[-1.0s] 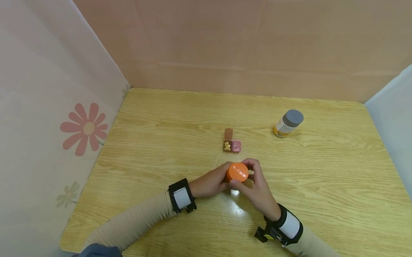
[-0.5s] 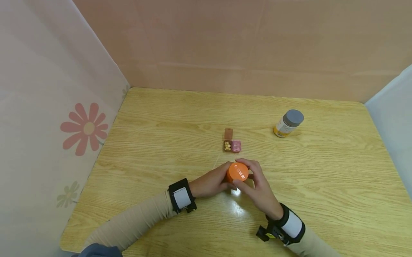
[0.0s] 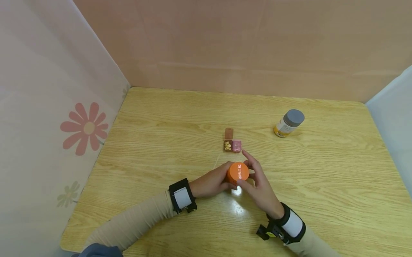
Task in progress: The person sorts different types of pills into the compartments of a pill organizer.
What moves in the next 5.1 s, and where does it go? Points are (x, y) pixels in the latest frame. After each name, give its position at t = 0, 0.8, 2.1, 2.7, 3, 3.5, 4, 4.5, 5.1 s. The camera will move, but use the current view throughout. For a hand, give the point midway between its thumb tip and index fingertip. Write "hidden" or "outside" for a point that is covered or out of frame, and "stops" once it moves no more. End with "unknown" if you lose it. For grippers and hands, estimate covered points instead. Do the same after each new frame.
right hand: (243, 167) (242, 168) (242, 170) (241, 170) (240, 173) (239, 174) (241, 170) (239, 172) (240, 175)

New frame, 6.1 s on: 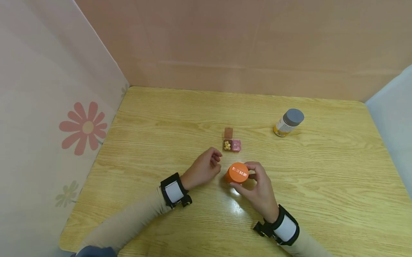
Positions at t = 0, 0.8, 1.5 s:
left hand: (225, 163) (229, 147) (228, 146)

